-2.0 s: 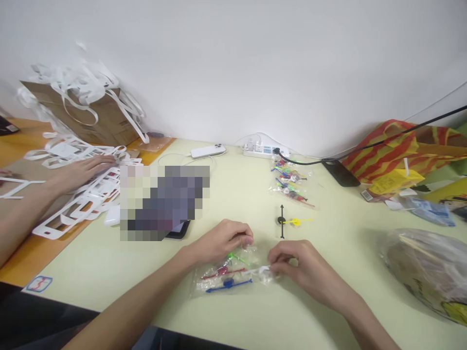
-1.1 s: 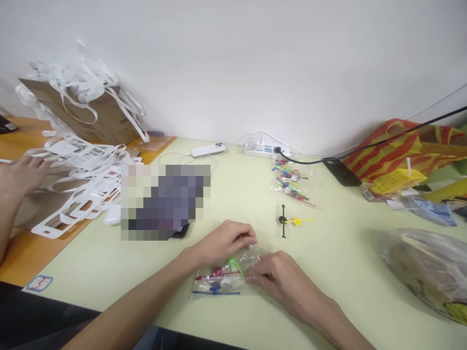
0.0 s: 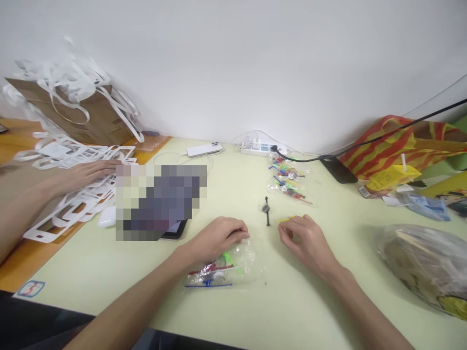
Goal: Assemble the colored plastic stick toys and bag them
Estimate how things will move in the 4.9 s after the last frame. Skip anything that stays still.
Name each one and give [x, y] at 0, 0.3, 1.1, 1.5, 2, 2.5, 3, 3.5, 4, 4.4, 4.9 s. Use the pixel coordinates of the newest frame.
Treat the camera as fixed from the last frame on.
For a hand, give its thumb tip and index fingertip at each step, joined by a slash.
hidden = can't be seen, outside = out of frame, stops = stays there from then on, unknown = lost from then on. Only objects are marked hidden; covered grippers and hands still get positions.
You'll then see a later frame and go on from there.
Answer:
black arrow toy with suction cup: [267, 210] [267, 210] [275, 238] [254, 256] [229, 265] [229, 263] [229, 263] [229, 263] [229, 263] [231, 260] [234, 255]
yellow arrow toy with suction cup: [293, 218] [293, 218] [293, 218] [293, 218] [293, 218] [295, 220] [292, 233] [268, 247] [257, 242] [236, 248] [239, 247]
left hand: [247, 233]/[245, 242] [248, 233]/[245, 242] [243, 231]/[241, 241] [246, 233]/[244, 241] [247, 234]/[244, 241] [246, 233]/[245, 242] [248, 232]/[246, 240] [250, 231]/[247, 239] [249, 230]/[247, 239] [247, 231]/[249, 241] [246, 223]/[243, 232]
right hand: [283, 229]/[283, 237] [273, 224]/[275, 227] [296, 238]/[298, 253] [275, 251]/[275, 263] [255, 261]/[248, 268] [298, 221]/[296, 222] [296, 231]/[290, 237] [278, 240]/[272, 251] [269, 235]/[268, 243] [254, 242]/[251, 252] [278, 221]/[271, 221]

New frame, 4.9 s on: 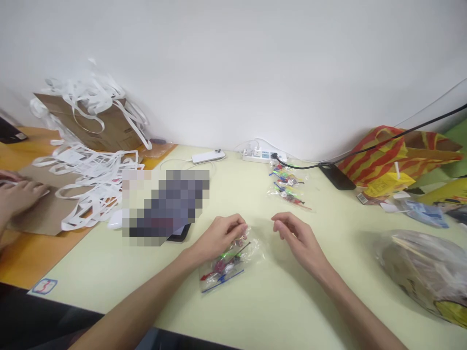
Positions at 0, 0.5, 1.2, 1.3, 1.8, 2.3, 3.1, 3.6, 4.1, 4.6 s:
clear plastic bag of stick toys: [229, 264] [245, 259] [248, 258] [251, 257] [255, 252] [260, 253] [261, 250] [251, 260] [262, 238] [232, 169]
black arrow toy with suction cup: [235, 256] [243, 252] [254, 247] [256, 246] [260, 244] [262, 246] [261, 241] [251, 253] [263, 229] hidden
yellow arrow toy with suction cup: [239, 247] [241, 246] [241, 248] [243, 248] [246, 246] [249, 244] [248, 245] [238, 251] [248, 227] hidden
left hand: [247, 226]/[244, 235] [246, 214]/[242, 219] [251, 224]/[245, 224] [250, 223]/[244, 223] [243, 220]/[239, 225] [242, 209]/[248, 214] [250, 221]/[246, 227] [258, 232]/[255, 239] [259, 236]/[255, 211] [246, 188]/[245, 180]
right hand: [277, 225]/[271, 225] [264, 232]/[268, 232] [269, 227]/[270, 231] [271, 226]/[271, 227] [282, 226]/[276, 230] [285, 229]/[277, 235] [274, 222]/[274, 234] [267, 230]/[264, 240] [285, 220]/[279, 218] [312, 209]/[315, 203]

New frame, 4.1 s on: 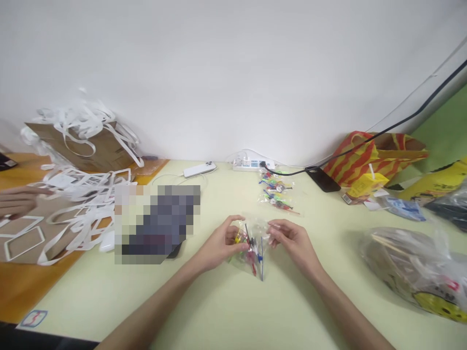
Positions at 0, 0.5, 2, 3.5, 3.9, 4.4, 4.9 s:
clear plastic bag of stick toys: [250, 249] [223, 181] [220, 177] stops
clear plastic toy bag: [279, 202] [279, 202] [258, 232] [256, 231] [276, 224] [228, 226] [214, 247]
yellow arrow toy with suction cup: hidden hidden [255, 221] [254, 217] [282, 216] [302, 218] [302, 218]
red arrow toy with suction cup: hidden hidden [258, 238] [265, 236] [289, 233] [313, 246] [313, 246]
left hand: [249, 247]/[245, 221] [237, 198]/[237, 191] [254, 244]/[257, 220] [254, 245]/[254, 212] [268, 212]/[277, 205] [225, 189]/[224, 179] [229, 227]/[235, 215]
right hand: [271, 229]/[268, 227] [300, 215]/[303, 208] [267, 242]/[270, 244] [265, 242]/[265, 225] [295, 226]/[292, 223] [298, 218]/[293, 219] [292, 221]/[292, 222]

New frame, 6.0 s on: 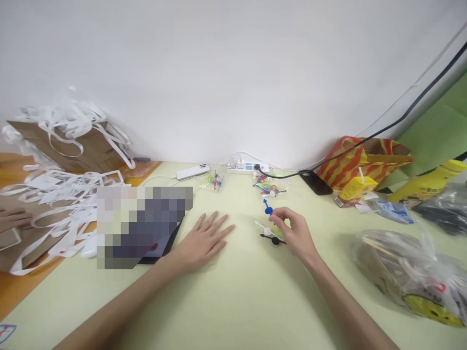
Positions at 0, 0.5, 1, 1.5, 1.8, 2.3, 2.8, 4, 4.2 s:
clear plastic toy bag: [204, 245] [200, 246] [212, 254] [197, 244] stops
blue arrow stick: [269, 211] [277, 214] [270, 221] [252, 232] [268, 219] [260, 229] [250, 237] [261, 227] [262, 227]
blue suction cup base: [269, 211] [277, 215] [268, 221] [250, 232] [267, 220] [258, 230] [248, 237] [237, 224] [239, 224]
left hand: [225, 244]/[236, 227] [198, 233]/[212, 232] [206, 259]/[221, 248] [195, 255]/[203, 243] [203, 247]/[211, 236] [253, 226]/[260, 218] [248, 242]/[251, 237] [238, 227]/[241, 223] [241, 228]/[243, 226]
right hand: [273, 216]/[272, 220] [281, 222]/[279, 226] [273, 224]/[271, 229] [255, 238]/[254, 244] [271, 226]/[269, 228] [260, 233]/[257, 237] [254, 241]/[252, 249] [263, 231]/[263, 239] [263, 230]/[262, 238]

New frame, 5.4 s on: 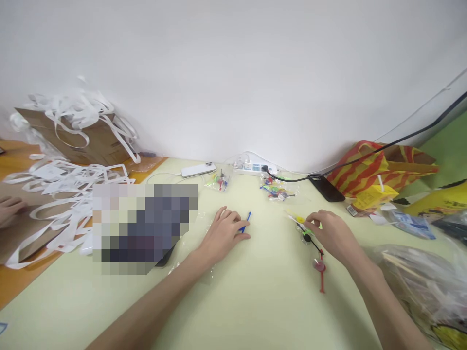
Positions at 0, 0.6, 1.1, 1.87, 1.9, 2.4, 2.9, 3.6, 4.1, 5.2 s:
white arrow stick: [298, 223] [295, 219] [272, 235] [275, 237] [272, 236] [258, 228] [254, 216] stops
white suction cup base: hidden [296, 220] [268, 234] [238, 222] [240, 222] hidden hidden hidden hidden hidden
black arrow stick: [311, 240] [311, 240] [311, 240] [311, 240] [311, 240] [311, 240] [311, 240] [305, 238] [279, 236] [281, 231]
black suction cup base: [307, 237] [307, 237] [307, 237] [307, 237] [307, 237] [307, 237] [307, 237] [300, 240] [276, 241] [278, 238]
left hand: [248, 236]/[250, 228] [250, 236]/[246, 226] [260, 248]/[263, 229] [239, 228]/[240, 223] [241, 227]/[241, 221] [254, 230]/[254, 227] [256, 236]/[260, 223] [258, 234]/[264, 225] [281, 248]/[278, 244] [281, 246]/[278, 246]
right hand: [307, 223]/[307, 228] [299, 220]/[301, 227] [274, 235]/[271, 243] [273, 238]/[275, 250] [271, 237]/[274, 249] [261, 230]/[262, 239] [323, 213]/[321, 216] [306, 242]/[309, 249] [285, 248]/[285, 256] [286, 245]/[289, 259]

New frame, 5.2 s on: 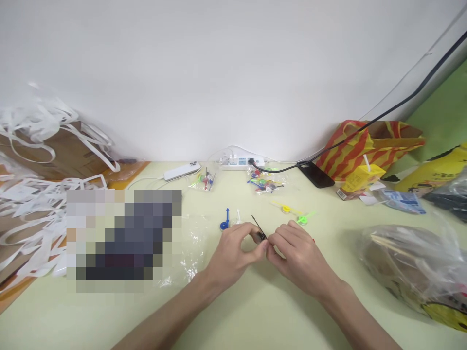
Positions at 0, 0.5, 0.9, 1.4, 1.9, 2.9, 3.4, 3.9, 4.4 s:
black suction cup base: [260, 236] [250, 223] [248, 223] hidden hidden hidden hidden hidden hidden
green arrow stick: hidden hidden hidden [304, 215] [270, 227] [266, 230] [278, 218] [281, 222] [278, 223]
green suction cup base: [302, 220] [302, 220] [302, 220] [304, 215] [269, 225] [262, 229] [267, 219] [269, 217] [272, 211]
left hand: [265, 244]/[262, 244] [251, 227]/[253, 224] [247, 226]/[251, 217] [250, 233]/[263, 225] [269, 239]/[271, 224] [262, 234]/[275, 218] [263, 217]/[279, 201] [268, 225]/[274, 218] [265, 235]/[271, 224]
right hand: [269, 243]/[273, 257] [274, 230]/[275, 242] [268, 221]/[275, 233] [301, 223]/[309, 233] [278, 236]/[278, 236] [275, 234]/[273, 244] [287, 226]/[284, 237] [289, 229]/[290, 240] [280, 231]/[281, 232]

